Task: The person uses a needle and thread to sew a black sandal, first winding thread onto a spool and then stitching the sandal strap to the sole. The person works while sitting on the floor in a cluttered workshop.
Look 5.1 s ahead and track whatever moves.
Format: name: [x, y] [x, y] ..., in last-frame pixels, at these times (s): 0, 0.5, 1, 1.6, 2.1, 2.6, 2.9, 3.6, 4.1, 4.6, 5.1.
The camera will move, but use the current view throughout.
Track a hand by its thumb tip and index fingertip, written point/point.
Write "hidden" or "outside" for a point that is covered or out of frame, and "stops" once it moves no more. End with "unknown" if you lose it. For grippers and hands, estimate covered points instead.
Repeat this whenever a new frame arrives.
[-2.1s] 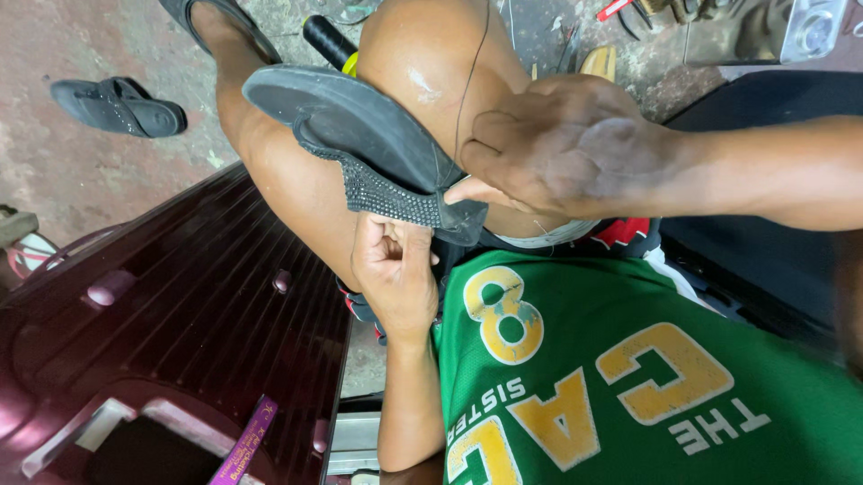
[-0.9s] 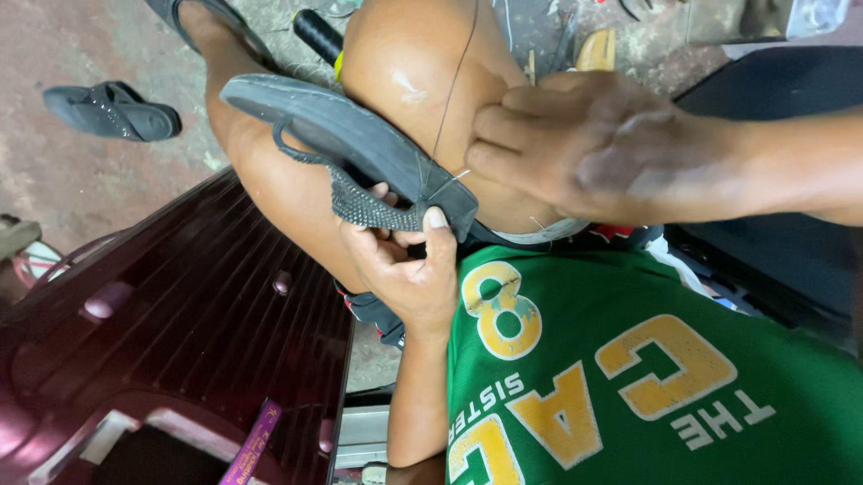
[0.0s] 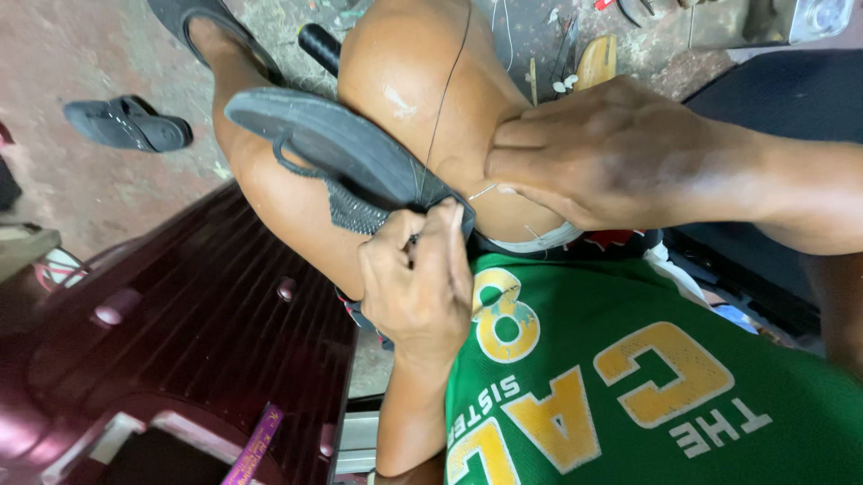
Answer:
sewing awl with brass handle: [495, 187] hidden hidden hidden hidden [630, 73] [607, 74] [550, 75] [544, 96] [508, 205] [492, 206]
strand of black thread: [442, 105] [439, 102] [434, 101] [449, 98] [511, 101] [492, 135] [485, 133] [465, 130] [478, 127] [483, 115] [484, 111]
left hand: [454, 217]/[445, 210] [418, 241]/[405, 239] [443, 220]/[427, 206] [432, 235]/[426, 228] [462, 223]/[410, 170] [434, 235]/[357, 190] [463, 217]/[391, 176] [498, 220]/[388, 167] [504, 228]/[383, 161] [480, 233]/[387, 178] [400, 233]/[387, 231]
right hand: [525, 185]/[507, 173] [479, 201]/[479, 168] [500, 208]/[494, 204] [480, 216]/[464, 182] [502, 238]/[496, 224] [605, 61]/[620, 56] [688, 206]/[682, 180] [533, 84]/[541, 71] [553, 43]/[537, 43] [512, 197]/[482, 148] [464, 263]/[441, 174]

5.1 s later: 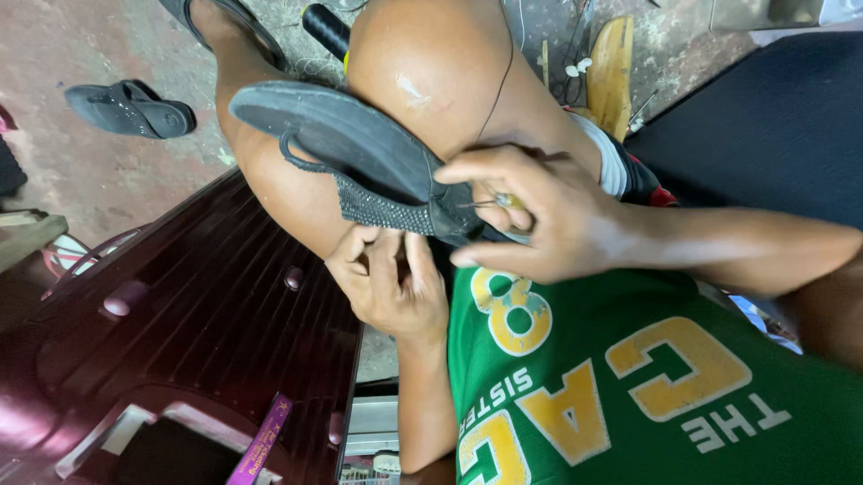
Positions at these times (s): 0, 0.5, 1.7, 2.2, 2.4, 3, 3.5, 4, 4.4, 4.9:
black sandal with studded strap: [364, 159] [365, 155] [353, 165] [357, 163] [357, 157] [355, 166] [359, 174] [386, 172] [406, 173] [404, 193]
sewing awl with brass handle: [502, 201] [492, 197] [520, 200] [447, 197] [444, 192] [442, 203] [524, 170] [517, 181] [525, 175] [519, 148]
strand of black thread: [495, 102] [504, 103] [488, 101] [491, 100] [492, 98] [494, 100] [507, 79] [520, 88] [530, 95] hidden
left hand: [407, 227]/[394, 224] [341, 280]/[347, 328] [403, 231]/[402, 250] [329, 266]/[358, 276] [323, 281]/[360, 278] [369, 273]/[378, 284] [415, 231]/[393, 250] [425, 232]/[401, 269] [433, 231]/[412, 270] [407, 245]/[389, 275]
right hand: [472, 258]/[450, 168] [445, 243]/[430, 161] [518, 254]/[459, 150] [452, 244]/[459, 184] [449, 244]/[458, 185] [448, 247]/[458, 191] [486, 203]/[505, 190] [490, 212]/[509, 207] [483, 190]/[510, 188] [494, 171]/[509, 195]

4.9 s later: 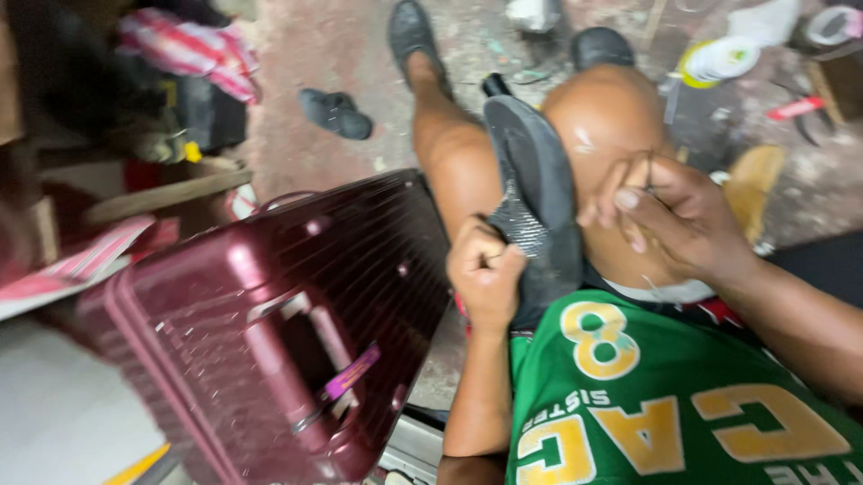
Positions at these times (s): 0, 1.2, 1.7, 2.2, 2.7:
black sandal with studded strap: [534, 202] [362, 245] [318, 224] hidden hidden
sewing awl with brass handle: [650, 186] [685, 144] [723, 125] [747, 122] [794, 107]
strand of black thread: hidden [538, 203] [511, 252] [538, 264] [499, 308]
left hand: [522, 243]/[497, 264] [473, 74]/[477, 82] [442, 24]/[452, 35] outside [419, 10]/[444, 20]
right hand: [625, 197]/[629, 221] [682, 150]/[663, 143] [696, 126]/[693, 129] [743, 117]/[729, 119] [760, 110]/[761, 127]

